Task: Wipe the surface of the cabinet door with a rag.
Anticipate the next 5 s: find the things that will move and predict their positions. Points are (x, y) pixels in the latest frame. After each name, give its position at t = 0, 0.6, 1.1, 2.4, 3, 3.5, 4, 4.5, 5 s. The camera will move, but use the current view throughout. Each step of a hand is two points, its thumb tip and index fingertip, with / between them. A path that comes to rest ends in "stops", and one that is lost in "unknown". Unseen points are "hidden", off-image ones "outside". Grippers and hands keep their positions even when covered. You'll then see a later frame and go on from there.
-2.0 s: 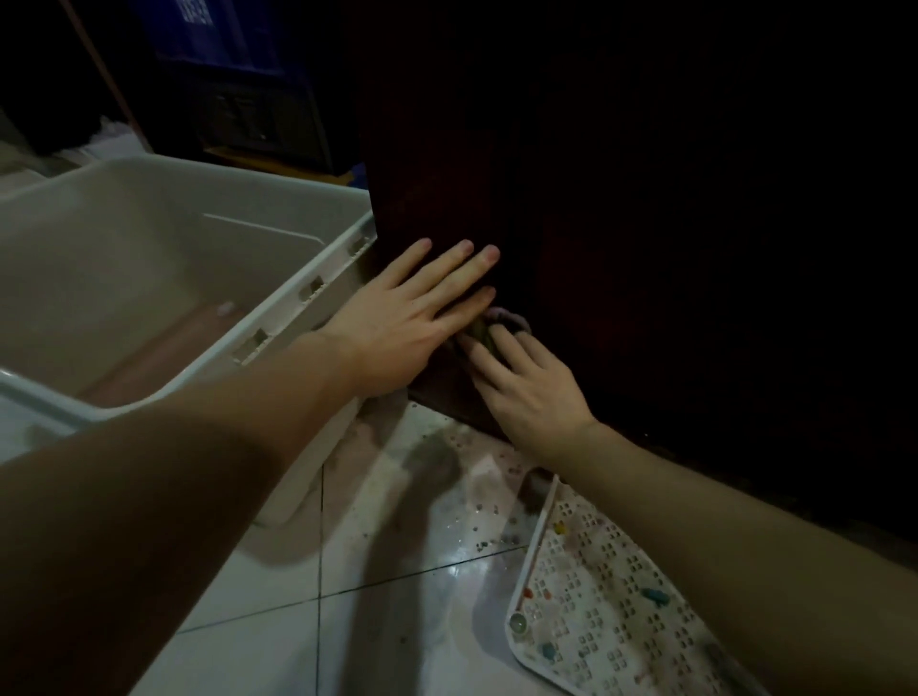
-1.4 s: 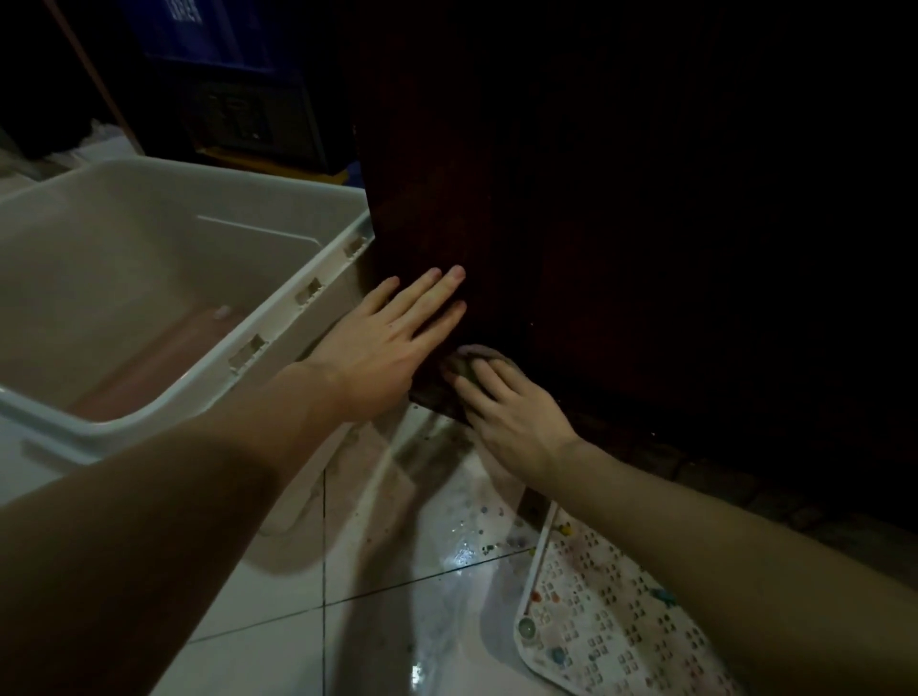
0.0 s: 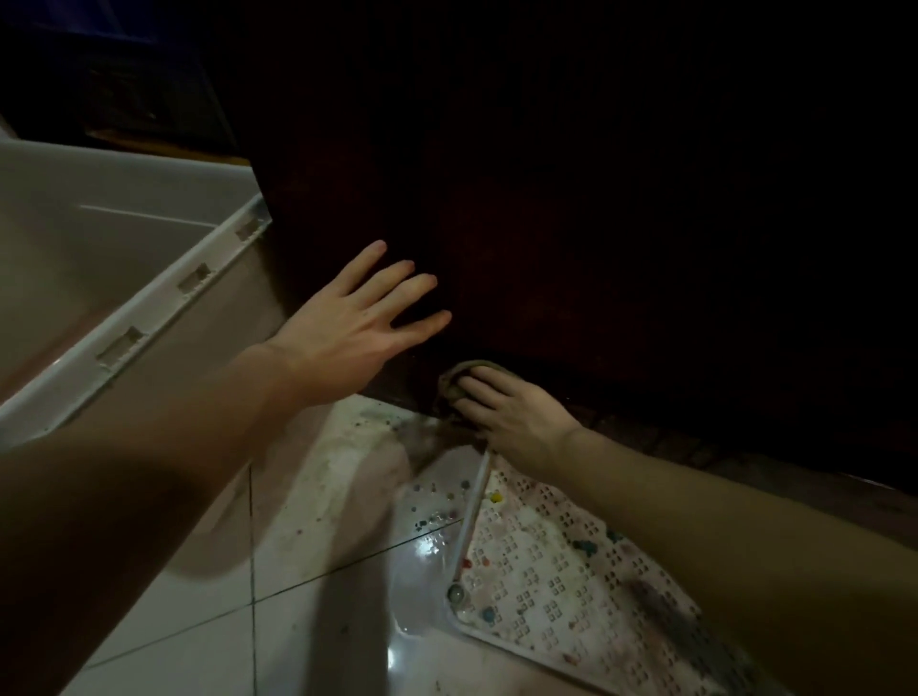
green rag: (462, 385) (501, 393) (614, 429) (698, 444) (729, 458) (668, 448) (749, 451) (719, 431) (729, 469)
left hand: (381, 336)/(435, 298) (433, 362)/(494, 328) (463, 374)/(529, 342) (564, 373)/(624, 360) (588, 381)/(657, 370) (609, 382)/(680, 371) (630, 392)/(693, 386) (648, 404)/(714, 395) (648, 404)/(717, 393)
right hand: (492, 439)/(459, 407) (536, 458)/(488, 427) (656, 487)/(599, 454) (734, 514)/(684, 479) (778, 530)/(712, 485) (709, 499)/(670, 477) (811, 480)/(811, 485) (738, 506)/(705, 460) (741, 544)/(701, 488)

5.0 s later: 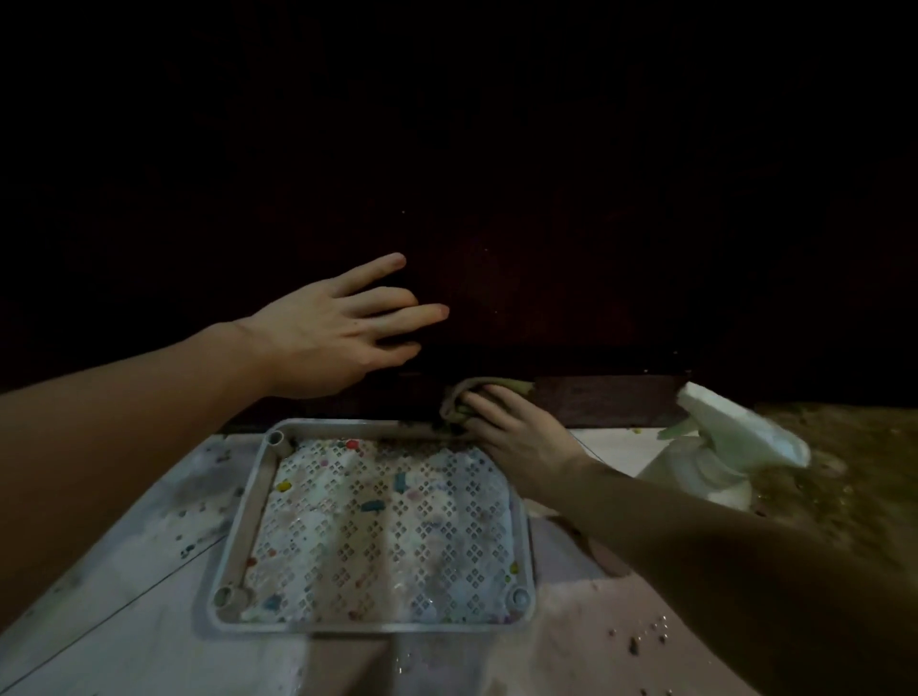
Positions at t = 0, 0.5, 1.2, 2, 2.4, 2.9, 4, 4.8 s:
green rag: (476, 396) (480, 401) (539, 407) (543, 406) (499, 399) (523, 395) (590, 382) (623, 368)
left hand: (359, 360)/(413, 334) (369, 361)/(421, 335) (371, 366)/(422, 339) (370, 364)/(420, 339) (373, 369)/(420, 342) (443, 359)/(495, 333) (516, 357)/(564, 333) (561, 366)/(597, 343)
right hand: (494, 457)/(459, 420) (483, 460)/(461, 427) (532, 472)/(521, 440) (537, 463)/(530, 438) (514, 452)/(497, 425) (529, 455)/(512, 418) (601, 441)/(572, 398) (638, 429)/(611, 396)

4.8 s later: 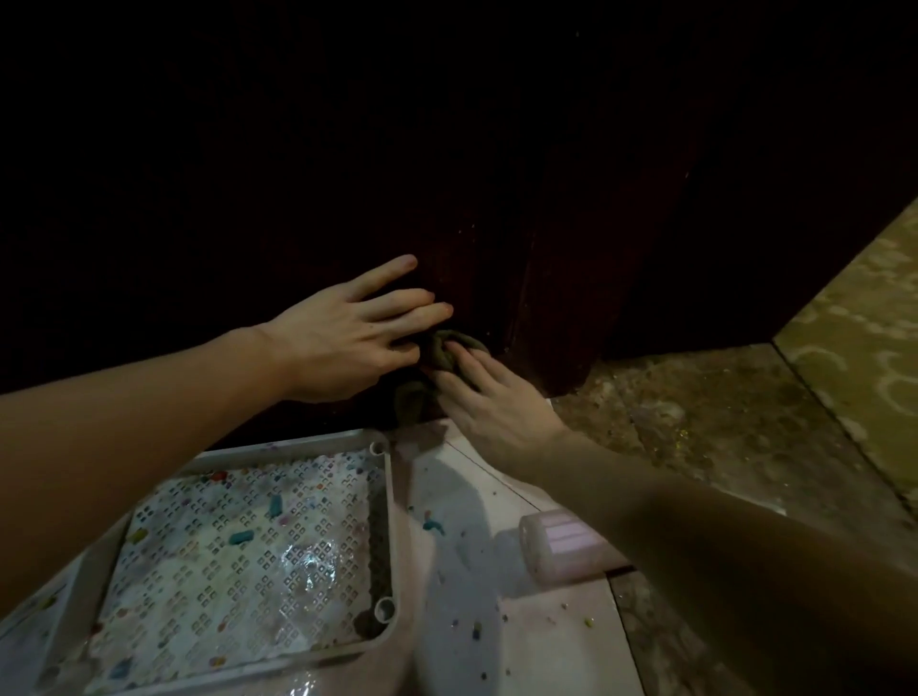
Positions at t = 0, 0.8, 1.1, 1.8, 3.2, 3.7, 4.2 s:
green rag: (448, 356) (466, 375) (465, 227) (507, 216) (506, 389) (462, 392) (385, 412)
left hand: (372, 367)/(403, 337) (375, 357)/(402, 327) (407, 297)/(406, 267) (408, 300)/(419, 273) (465, 346)/(463, 333) (392, 377)/(422, 340) (237, 360)/(280, 328)
right hand: (465, 416)/(444, 386) (490, 403)/(475, 379) (445, 300)/(432, 262) (494, 278)/(489, 231) (473, 381)/(492, 377) (411, 391)/(446, 378) (386, 376)/(401, 379)

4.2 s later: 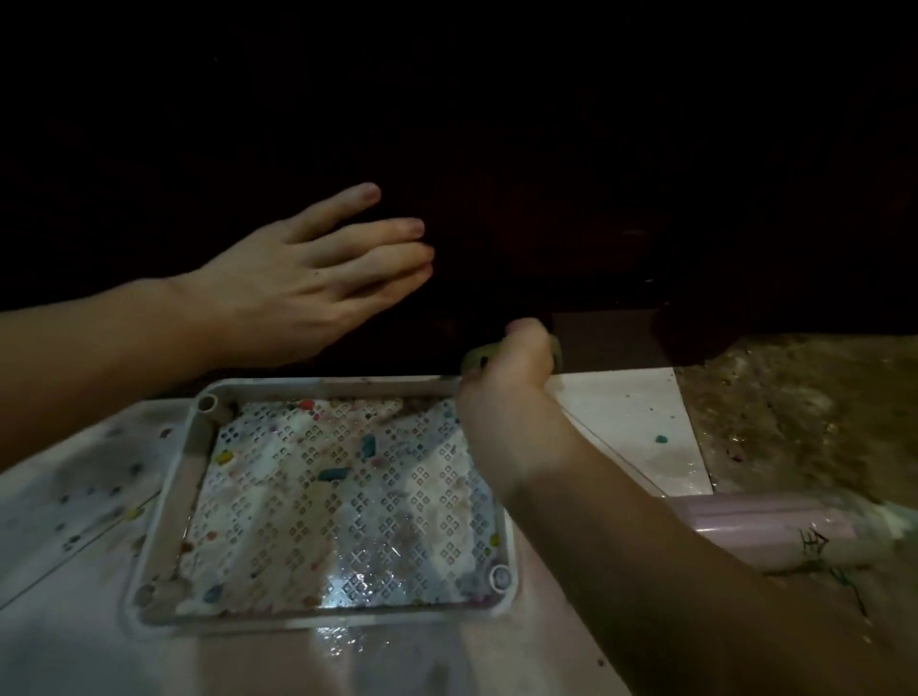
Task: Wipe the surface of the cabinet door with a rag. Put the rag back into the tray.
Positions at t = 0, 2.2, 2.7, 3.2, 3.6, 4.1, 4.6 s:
green rag: (495, 359) (287, 372) (221, 373) (264, 338) (274, 346) (340, 333) (294, 520)
left hand: (365, 275)/(419, 241) outside outside outside outside outside (19, 390)/(41, 334)
right hand: (508, 318)/(512, 324) (131, 385)/(185, 377) (49, 386)/(55, 376) (98, 383)/(118, 373) (103, 349)/(79, 325) (194, 332)/(155, 318) (172, 560)/(152, 501)

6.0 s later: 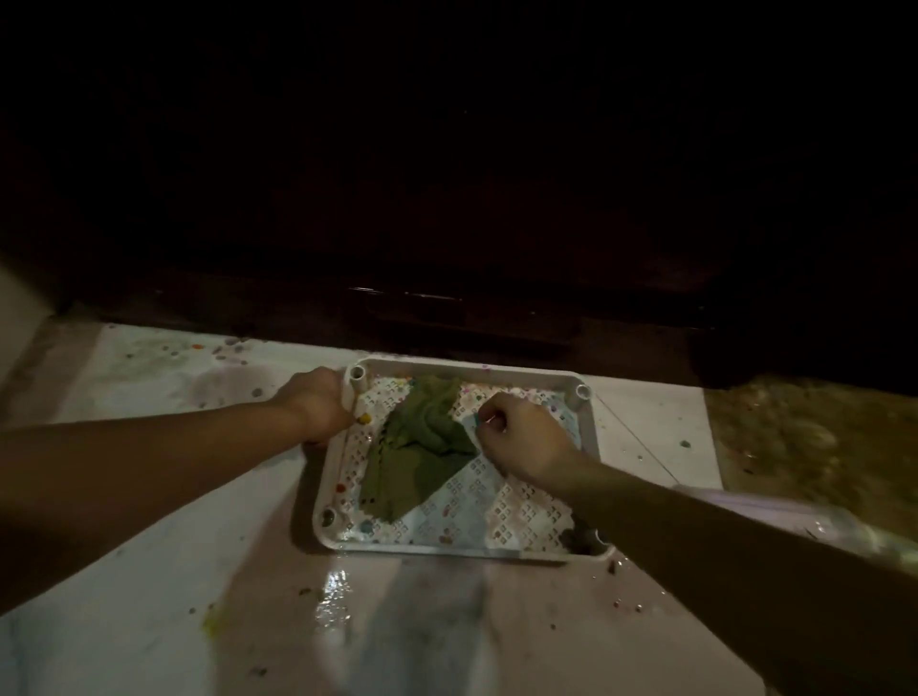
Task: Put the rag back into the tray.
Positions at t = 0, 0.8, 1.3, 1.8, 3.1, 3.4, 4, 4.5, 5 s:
white perforated plastic tray: (465, 462) (500, 466) (492, 466) (484, 465) (494, 473) (469, 467) (466, 452) (465, 438) (464, 441)
spray bottle with pink liquid: (789, 524) (822, 535) (791, 519) (766, 505) (599, 401) (575, 399) (535, 382) (533, 359) (534, 355)
left hand: (353, 415)/(340, 411) (431, 392)/(409, 371) (399, 417)/(381, 388) (392, 411)/(380, 392) (371, 423)/(365, 414) (351, 422)/(341, 393) (343, 407)/(343, 391) (353, 383)/(343, 372) (358, 390)/(344, 388)
right hand: (481, 421)/(479, 414) (725, 456)/(781, 471) unknown

